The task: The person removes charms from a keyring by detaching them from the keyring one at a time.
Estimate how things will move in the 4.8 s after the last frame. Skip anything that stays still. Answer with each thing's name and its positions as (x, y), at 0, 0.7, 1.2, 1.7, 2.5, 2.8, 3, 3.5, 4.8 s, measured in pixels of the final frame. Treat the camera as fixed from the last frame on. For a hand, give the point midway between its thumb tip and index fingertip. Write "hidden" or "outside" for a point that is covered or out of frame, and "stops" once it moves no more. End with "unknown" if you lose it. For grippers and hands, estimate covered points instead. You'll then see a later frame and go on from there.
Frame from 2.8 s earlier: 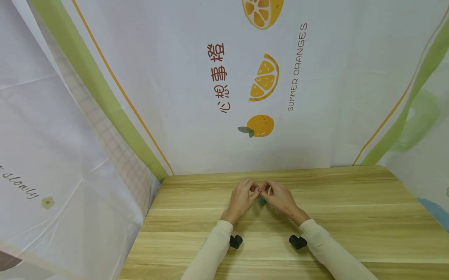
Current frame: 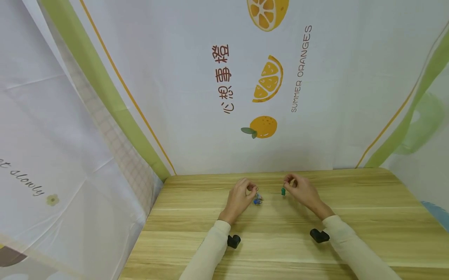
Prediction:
green charm: (283, 191) (295, 187) (301, 185) (306, 186) (312, 187) (314, 187) stops
right hand: (282, 183) (294, 177) (300, 176) (306, 177) (318, 178) (322, 180) (325, 182) (332, 187) (329, 189)

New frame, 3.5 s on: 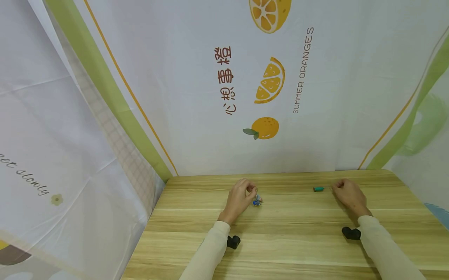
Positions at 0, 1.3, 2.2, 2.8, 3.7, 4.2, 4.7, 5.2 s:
right hand: (334, 188) (331, 190) (283, 186) (259, 193) stops

